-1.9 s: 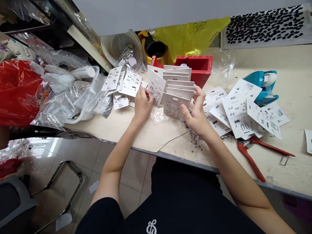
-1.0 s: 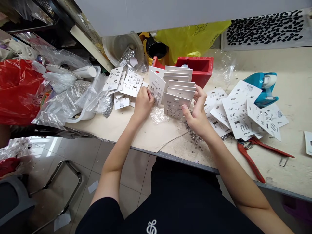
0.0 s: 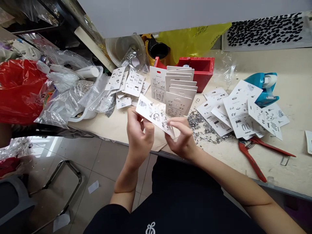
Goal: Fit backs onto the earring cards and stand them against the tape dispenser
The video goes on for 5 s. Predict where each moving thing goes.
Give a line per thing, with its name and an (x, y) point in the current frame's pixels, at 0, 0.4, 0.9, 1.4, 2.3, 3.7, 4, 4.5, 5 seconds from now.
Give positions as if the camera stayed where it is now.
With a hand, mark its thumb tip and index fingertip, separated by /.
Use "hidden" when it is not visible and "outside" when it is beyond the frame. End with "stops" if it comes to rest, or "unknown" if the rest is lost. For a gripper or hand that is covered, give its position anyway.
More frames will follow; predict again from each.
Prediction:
white earring card: (155, 116) (190, 115) (203, 108) (202, 119) (161, 90) stops
white earring card: (115, 79) (115, 79) (115, 79) (115, 79) (115, 79) (170, 113) (168, 101) (200, 120) (195, 119)
left hand: (149, 116)/(147, 115) (159, 115)/(157, 118) (173, 118)/(173, 113) (184, 127)/(184, 118) (150, 86)/(147, 83) (148, 107)/(157, 117) (150, 107)/(150, 104) (175, 127)/(178, 118) (184, 130)/(180, 131)
right hand: (164, 132)/(169, 123) (199, 116)/(202, 116) (215, 101)/(216, 105) (197, 112)/(203, 106) (208, 100)/(202, 94) (188, 114)/(186, 109) (184, 113)/(190, 110) (201, 106)/(205, 105) (197, 103)/(199, 100)

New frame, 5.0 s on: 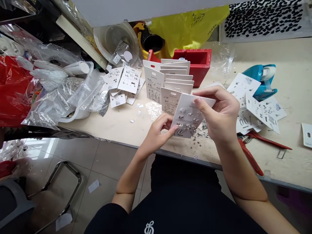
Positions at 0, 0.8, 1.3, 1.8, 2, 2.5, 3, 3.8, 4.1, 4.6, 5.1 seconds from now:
white earring card: (191, 116) (153, 88) (162, 76) (126, 83) (145, 92) (154, 91) stops
white earring card: (113, 78) (113, 78) (113, 78) (113, 78) (113, 78) (112, 76) (94, 67) (127, 94) (151, 94) (173, 98) (169, 101)
left hand: (180, 127)/(176, 128) (158, 110)/(153, 110) (166, 95)/(160, 96) (131, 95)/(127, 100) (144, 99)/(138, 101) (127, 93)/(117, 84) (87, 80)/(85, 84) (148, 112)/(139, 111) (160, 115)/(151, 116) (173, 122)/(166, 119) (168, 120)/(167, 117)
right hand: (193, 98)/(195, 95) (180, 110)/(182, 113) (186, 105)/(188, 102) (184, 105)/(184, 103) (184, 105)/(183, 104) (186, 104)/(187, 105) (183, 105)/(188, 103) (190, 106)/(188, 105) (179, 113)/(175, 105) (171, 121)/(177, 114) (172, 122)/(176, 113)

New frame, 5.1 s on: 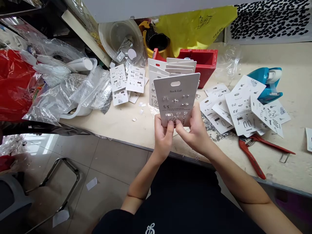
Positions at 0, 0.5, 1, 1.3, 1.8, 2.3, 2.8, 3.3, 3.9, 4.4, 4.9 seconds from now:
white earring card: (176, 99) (169, 103) (149, 97) (159, 95) (153, 94) stops
white earring card: (118, 77) (118, 77) (118, 77) (118, 77) (119, 75) (102, 61) hidden (184, 99) (177, 100) (179, 104) (181, 100)
left hand: (172, 120)/(170, 117) (168, 121)/(166, 117) (142, 97)/(141, 101) (150, 96)/(149, 95) (117, 96)/(115, 85) (91, 76)/(84, 81) (133, 106)/(133, 105) (167, 135)/(173, 139) (167, 122)/(165, 123) (163, 125)/(165, 119) (164, 125)/(165, 121)
right hand: (176, 122)/(181, 113) (174, 123)/(176, 115) (171, 120)/(167, 114) (170, 121)/(166, 121) (172, 121)/(167, 122) (172, 120)/(166, 121) (179, 112)/(184, 109) (186, 119)/(181, 107) (184, 115)/(176, 104) (183, 112)/(179, 103) (184, 115)/(176, 106)

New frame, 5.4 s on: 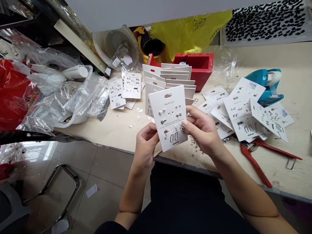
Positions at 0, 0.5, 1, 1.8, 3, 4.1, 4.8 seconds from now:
white earring card: (169, 118) (180, 107) (156, 105) (155, 106) (150, 104) (145, 122) (181, 110)
left hand: (163, 129)/(162, 127) (165, 138)/(158, 121) (153, 125)/(151, 132) (148, 112)/(147, 112) (101, 99)/(97, 97) (146, 128)/(146, 126) (138, 105)/(139, 98)
right hand: (179, 122)/(173, 114) (188, 118)/(183, 108) (172, 125)/(168, 122) (173, 126)/(164, 127) (159, 134)/(150, 129) (163, 132)/(161, 134) (184, 118)/(184, 114)

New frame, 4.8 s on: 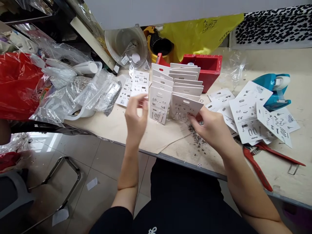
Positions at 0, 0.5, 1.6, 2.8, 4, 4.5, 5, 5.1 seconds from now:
white earring card: (140, 84) (141, 84) (162, 112) (157, 109) stops
white earring card: (125, 92) (125, 92) (125, 92) (130, 92) (187, 112) (179, 117) stops
white earring card: hidden hidden (142, 90) (142, 90) (142, 90) (144, 96) (137, 89) (127, 86)
left hand: (145, 102)/(147, 95) (135, 94)/(132, 90) (169, 129)/(167, 127) (136, 102)/(121, 90) (139, 124)/(159, 116) (137, 101)/(137, 102) (133, 97)/(129, 100) (127, 99)/(124, 103)
right hand: (189, 117)/(188, 114) (188, 118)/(195, 124) (182, 118)/(194, 126) (183, 120)/(195, 125) (188, 120)/(191, 115) (182, 122)/(188, 122) (180, 122)/(191, 122) (181, 121)/(192, 120)

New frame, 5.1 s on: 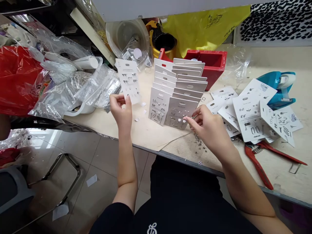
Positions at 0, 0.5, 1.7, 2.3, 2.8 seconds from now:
white earring card: (180, 114) (173, 108) hidden hidden hidden
white earring card: (128, 81) (191, 118) (181, 118) stops
left hand: (129, 95)/(125, 99) (188, 140)/(190, 141) (189, 126)/(176, 116) stops
right hand: (183, 118)/(194, 118) (192, 119)/(193, 117) (209, 105)/(195, 110) (200, 108)/(204, 117) (192, 116)/(196, 127)

